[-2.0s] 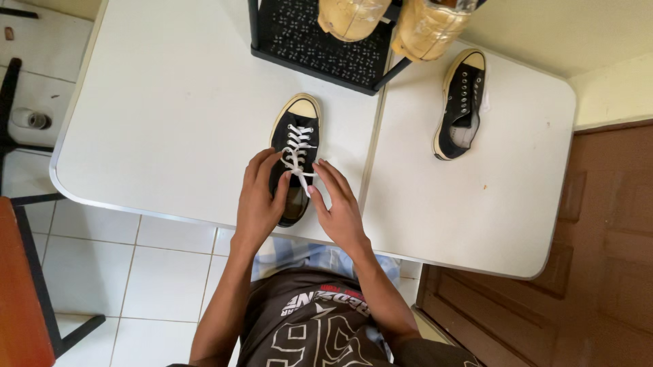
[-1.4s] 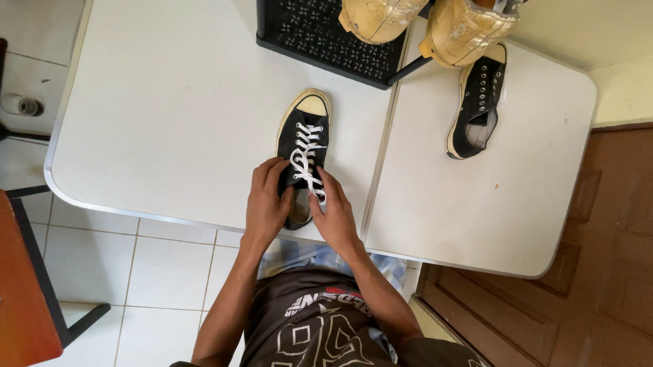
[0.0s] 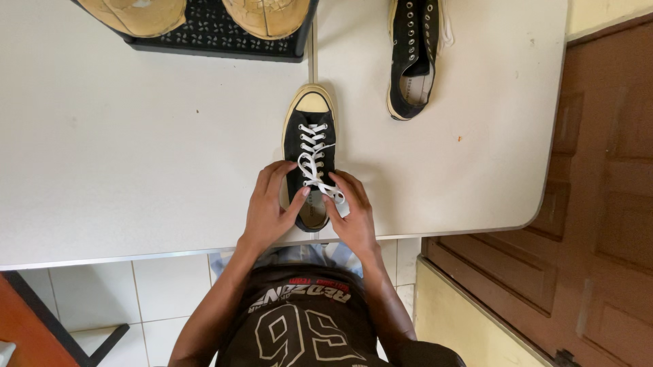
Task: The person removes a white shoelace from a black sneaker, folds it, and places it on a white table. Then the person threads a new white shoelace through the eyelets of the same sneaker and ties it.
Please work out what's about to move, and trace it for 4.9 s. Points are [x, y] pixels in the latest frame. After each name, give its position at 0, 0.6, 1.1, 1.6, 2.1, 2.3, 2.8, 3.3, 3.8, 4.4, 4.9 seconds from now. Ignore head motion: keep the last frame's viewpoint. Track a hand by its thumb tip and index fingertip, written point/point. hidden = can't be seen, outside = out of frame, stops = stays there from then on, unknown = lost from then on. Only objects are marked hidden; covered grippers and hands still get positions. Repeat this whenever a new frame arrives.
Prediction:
left hand: [305, 190]/[292, 164] [306, 173]/[302, 167] [313, 194]/[316, 181] [316, 183]/[317, 176] [320, 174]/[320, 166] [309, 170]/[313, 161] [316, 185]/[315, 176] [316, 176]/[314, 171] [309, 173]/[312, 167] [320, 182]/[318, 176] [311, 175]/[312, 166]
right hand: [326, 196]/[333, 173] [336, 195]/[337, 188] [335, 197]/[336, 193] [350, 179]/[341, 170] [321, 182]/[322, 172] [323, 180]/[326, 174] [327, 173]/[328, 166] [326, 176]/[325, 169] [323, 179]/[323, 173] [325, 177]/[327, 171] [321, 185]/[321, 176]

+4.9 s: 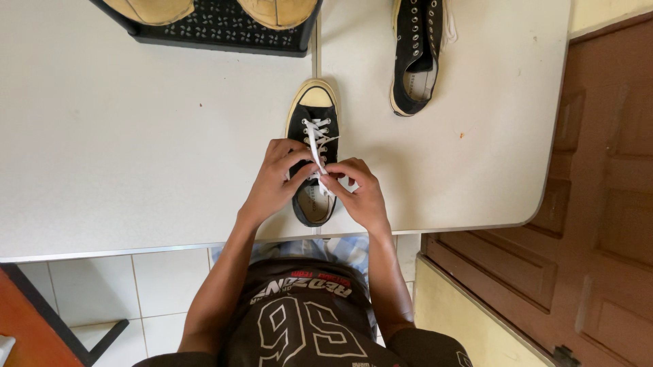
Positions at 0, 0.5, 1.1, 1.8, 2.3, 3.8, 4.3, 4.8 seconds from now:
left hand: [315, 169]/[316, 160] [322, 181]/[321, 171] [318, 178]/[315, 169] [297, 164]/[296, 158] [257, 148]/[255, 149] [312, 178]/[310, 174] stops
right hand: [324, 180]/[325, 171] [334, 174]/[330, 170] [335, 174]/[331, 171] [350, 175]/[346, 171] [362, 173]/[359, 168] [327, 182]/[323, 171] [325, 177]/[325, 170] [328, 176]/[328, 169]

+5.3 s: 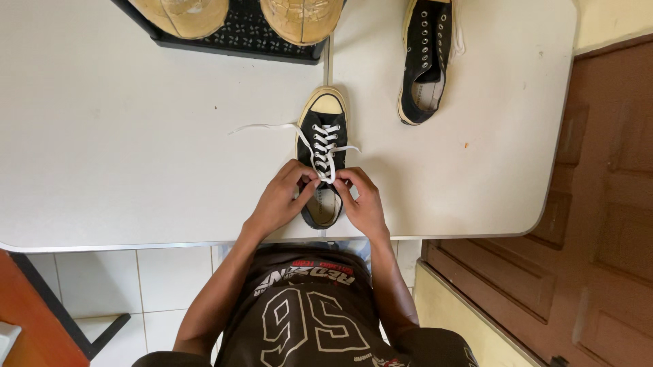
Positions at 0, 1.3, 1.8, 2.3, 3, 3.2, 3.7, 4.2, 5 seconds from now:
left hand: [317, 185]/[314, 178] [320, 190]/[318, 177] [320, 188]/[325, 168] [320, 191]/[327, 165] [322, 197]/[329, 178] [319, 190]/[318, 185] [300, 177]/[296, 178] [272, 149]/[274, 158] [289, 156]/[268, 145]
right hand: [335, 181]/[335, 175] [332, 190]/[335, 184] [334, 189]/[337, 183] [340, 186]/[341, 181] [347, 187]/[348, 185] [351, 186]/[354, 182] [365, 185]/[365, 183] [382, 183]/[381, 180] [362, 175]/[365, 166]

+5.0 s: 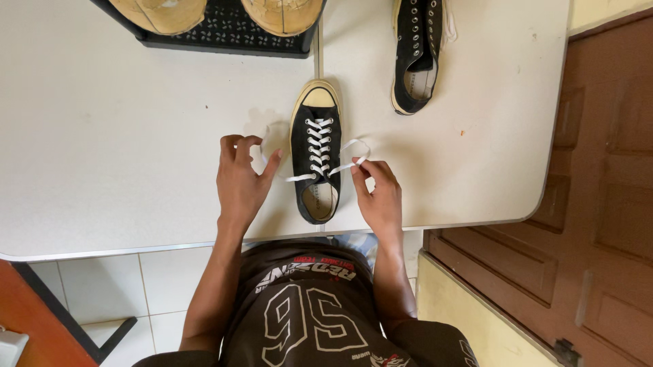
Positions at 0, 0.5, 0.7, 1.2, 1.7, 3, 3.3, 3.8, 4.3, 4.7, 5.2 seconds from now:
left hand: [280, 154]/[258, 142] [305, 169]/[283, 140] [319, 185]/[304, 162] [315, 188]/[305, 168] [310, 192]/[315, 167] [318, 190]/[318, 180] [319, 192]/[316, 186] [313, 190]/[313, 182] [313, 208]/[312, 200] [316, 211]/[310, 198] [319, 210]/[314, 200]
right hand: [354, 169]/[357, 160] [334, 184]/[349, 166] [333, 186]/[358, 160] [330, 189]/[341, 168] [336, 184]/[343, 173] [338, 184]/[342, 174] [338, 186]/[344, 176] [331, 196]/[334, 194] [333, 194]/[326, 195] [329, 198]/[326, 198] [327, 204]/[326, 205]

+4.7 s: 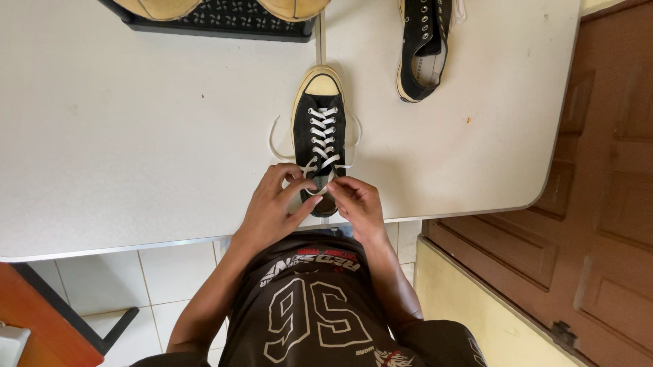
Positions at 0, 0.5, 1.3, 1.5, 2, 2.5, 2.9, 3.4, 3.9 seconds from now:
left hand: [318, 201]/[311, 188] [321, 201]/[315, 190] [320, 214]/[318, 206] [322, 210]/[315, 195] [321, 205]/[315, 197] [319, 221]/[318, 213] [331, 214]/[314, 197] [322, 211]/[319, 201] [323, 213]/[315, 201]
right hand: [330, 187]/[328, 186] [328, 192]/[328, 193] [334, 184]/[330, 186] [332, 188]/[330, 190] [326, 196]/[326, 200] [333, 186]/[330, 189] stops

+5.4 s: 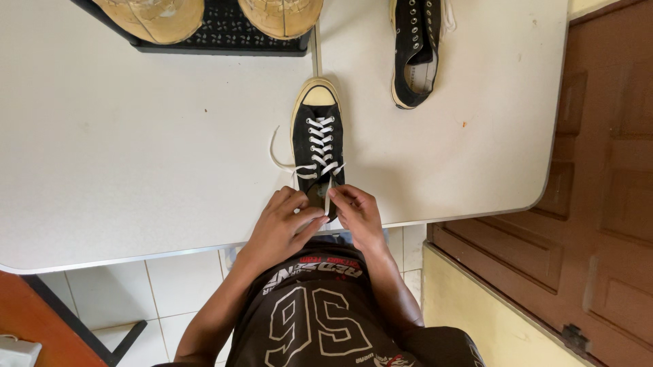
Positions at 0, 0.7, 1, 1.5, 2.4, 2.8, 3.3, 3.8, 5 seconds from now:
white shoelace: [320, 158] [320, 158] [320, 158] [315, 159] [312, 147] stops
left hand: [323, 223]/[321, 214] [319, 219]/[313, 211] [308, 213]/[302, 206] [269, 176]/[266, 169] [310, 187]/[294, 164] [312, 190]/[301, 179] [311, 189]/[300, 190] [313, 190]/[318, 173] [316, 192]/[318, 180]
right hand: [333, 193]/[330, 199] [329, 201]/[326, 202] [322, 206]/[323, 209] [333, 186]/[332, 187] [325, 180]/[323, 168] [320, 181]/[323, 170] [328, 181]/[330, 174] [337, 185]/[338, 179] [336, 194]/[341, 181]

